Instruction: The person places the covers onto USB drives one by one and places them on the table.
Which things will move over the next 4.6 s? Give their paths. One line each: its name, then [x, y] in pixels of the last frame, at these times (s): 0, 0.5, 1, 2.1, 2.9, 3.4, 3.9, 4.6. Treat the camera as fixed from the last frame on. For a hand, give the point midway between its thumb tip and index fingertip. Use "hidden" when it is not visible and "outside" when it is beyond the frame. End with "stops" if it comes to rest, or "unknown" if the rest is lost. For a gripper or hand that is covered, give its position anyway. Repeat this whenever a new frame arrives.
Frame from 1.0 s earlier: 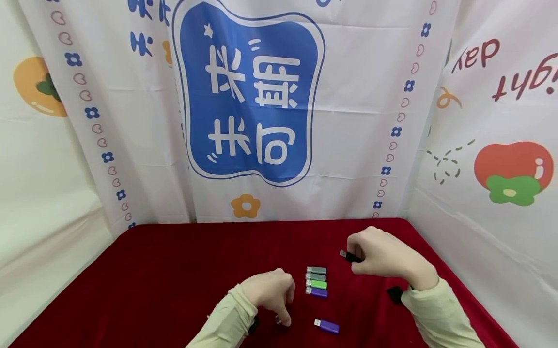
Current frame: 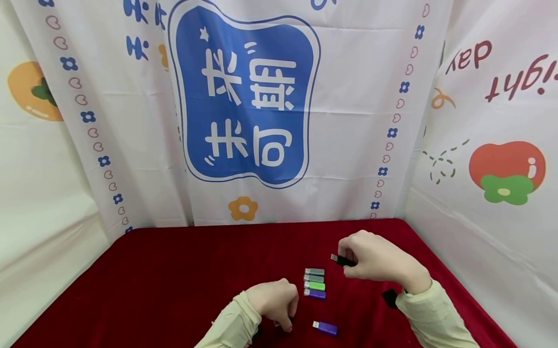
black USB drive: [343, 260] [343, 259] [343, 259] [333, 259] [333, 262] [330, 263] [327, 266] [326, 268]
black USB cap: [290, 322] [291, 307] [296, 272] [307, 259] [307, 260] [309, 261] stops
left hand: [282, 324] [286, 310] [294, 278] [305, 264] [305, 264] stops
right hand: [339, 266] [340, 266] [339, 266] [328, 265] [327, 267] [324, 268] [322, 270] [320, 272]

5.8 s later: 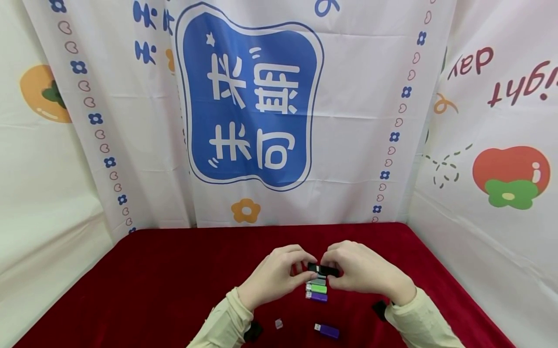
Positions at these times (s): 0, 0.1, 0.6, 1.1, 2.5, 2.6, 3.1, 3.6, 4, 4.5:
black USB drive: [327, 271] [327, 271] [325, 266] [322, 260] [317, 290] [314, 296] [312, 302] [318, 304] stops
black USB cap: [312, 267] [312, 267] [313, 265] [311, 260] [308, 292] [307, 298] stops
left hand: [308, 271] [308, 271] [308, 268] [305, 264] [287, 269] [286, 268] [286, 272] [286, 276] stops
right hand: [320, 275] [319, 275] [314, 270] [312, 264] [310, 294] [309, 300] [308, 305] [315, 305] [321, 315] [322, 336]

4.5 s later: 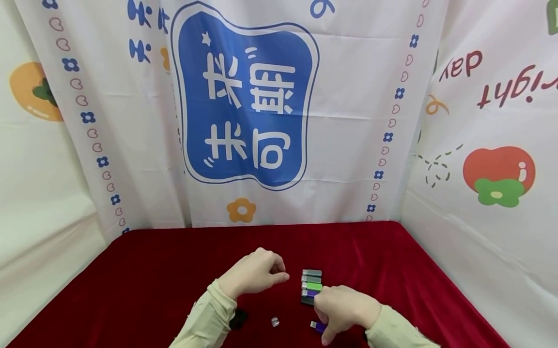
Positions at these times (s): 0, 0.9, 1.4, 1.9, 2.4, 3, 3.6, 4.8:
purple USB drive: [321, 328] [325, 290] [334, 271] [336, 270] [335, 272] [333, 274] [330, 272] [325, 273]
clear USB cap: [275, 322] [275, 322] hidden hidden hidden hidden [296, 272] [308, 272]
left hand: [280, 278] [269, 294] [269, 317] [269, 322] [269, 322] [271, 317] [290, 276] [303, 274]
right hand: [318, 333] [323, 294] [331, 276] [333, 275] [332, 278] [329, 279] [326, 277] [321, 278]

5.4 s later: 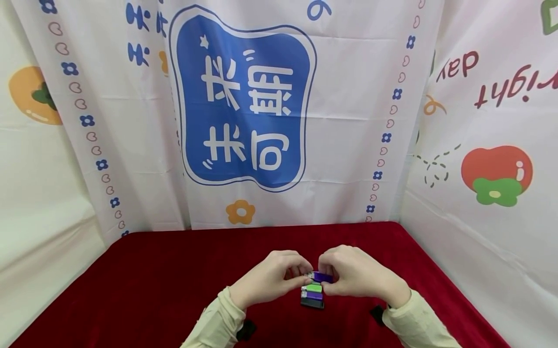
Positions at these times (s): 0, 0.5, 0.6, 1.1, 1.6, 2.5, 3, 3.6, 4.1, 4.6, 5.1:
purple USB drive: [322, 277] [320, 277] [320, 277] [319, 279] [318, 278] [319, 280] [320, 279] [319, 279] [316, 287] [310, 305] [309, 312]
clear USB cap: [310, 276] [308, 275] [308, 275] [308, 276] [308, 277] [309, 279] [308, 278] [308, 278] [305, 286] [302, 305] [301, 312]
left hand: [304, 279] [303, 279] [302, 279] [303, 281] [303, 280] [305, 282] [303, 283] [302, 284] [291, 288] [286, 282] [287, 285]
right hand: [315, 282] [315, 282] [315, 282] [314, 284] [313, 284] [313, 286] [313, 287] [311, 287] [311, 291] [307, 306] [309, 312]

